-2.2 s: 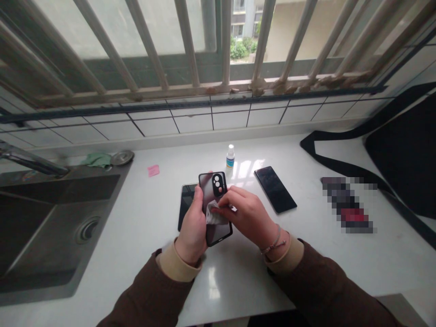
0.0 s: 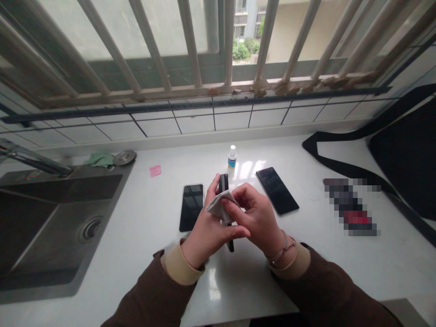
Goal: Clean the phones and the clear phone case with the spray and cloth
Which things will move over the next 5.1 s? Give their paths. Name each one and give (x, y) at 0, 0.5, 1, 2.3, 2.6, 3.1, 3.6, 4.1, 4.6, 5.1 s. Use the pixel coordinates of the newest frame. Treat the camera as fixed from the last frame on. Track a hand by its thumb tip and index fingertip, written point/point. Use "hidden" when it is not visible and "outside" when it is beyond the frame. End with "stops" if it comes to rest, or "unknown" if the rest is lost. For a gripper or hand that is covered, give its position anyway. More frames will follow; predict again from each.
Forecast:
translucent phone case with black rim: (227, 213) (226, 203) (235, 208) (218, 218) (222, 224) (221, 247) (213, 209) (207, 207) (207, 212) (217, 221)
gray cleaning cloth: (221, 204) (235, 189) hidden (234, 209) (242, 201) (253, 210) (242, 218) (213, 231) (211, 239) (221, 213)
left hand: (245, 229)/(218, 175) (237, 214)/(231, 181) (236, 221)/(239, 188) (226, 199)/(229, 188) (232, 207)/(233, 192) (232, 238)/(242, 205) (218, 190)/(223, 184) (192, 184)/(222, 186) (206, 187)/(217, 186) (219, 192)/(228, 190)
right hand: (224, 202)/(231, 205) (239, 178)/(247, 189) unknown

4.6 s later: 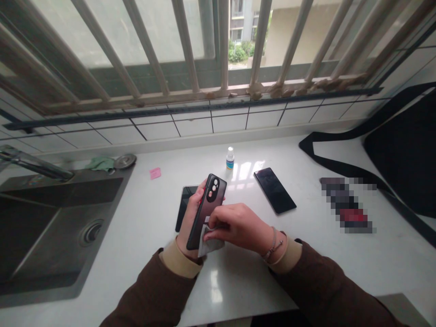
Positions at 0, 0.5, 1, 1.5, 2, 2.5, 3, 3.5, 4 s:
translucent phone case with black rim: (206, 213) (216, 221) (223, 230) (216, 214) (208, 207) (208, 206) (216, 212) (207, 207) (217, 212)
gray cleaning cloth: (211, 239) (219, 213) (231, 199) (241, 181) (218, 213) (212, 233) (231, 195) (241, 187) (225, 202)
left hand: (205, 188)/(216, 187) (218, 193)/(226, 190) (226, 201)/(229, 183) (214, 190)/(218, 178) (201, 185)/(216, 186) (200, 186)/(220, 188) (209, 189)/(217, 180) (196, 186)/(209, 177) (204, 188)/(205, 173)
right hand: (203, 241)/(214, 231) (218, 206)/(229, 207) (229, 191)/(235, 196) (246, 175)/(250, 181) (218, 214)/(221, 208) (204, 244)/(209, 235) (223, 193)/(230, 194) (235, 182)/(240, 187) (220, 197)/(228, 197)

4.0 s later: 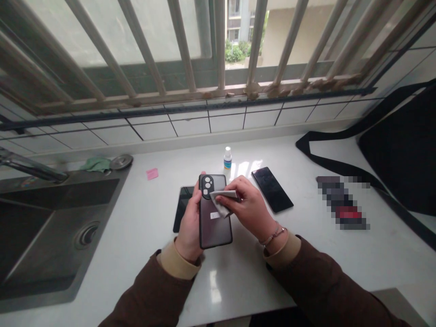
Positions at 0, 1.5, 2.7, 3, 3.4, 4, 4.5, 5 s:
translucent phone case with black rim: (215, 212) (223, 219) (192, 198) (207, 204) (224, 211) (229, 205) stops
gray cleaning cloth: (223, 202) (238, 194) (232, 198) (222, 206) (230, 201) (232, 199) (249, 185) (262, 185)
left hand: (202, 188)/(202, 173) (232, 221)/(223, 185) (184, 183)/(182, 182) unknown
right hand: (217, 197)/(225, 197) (230, 182)/(234, 187) (226, 195)/(235, 200) (217, 199)/(223, 202) (220, 197)/(229, 202) (229, 194)/(233, 196) (245, 182)/(251, 180) (256, 182)/(262, 180)

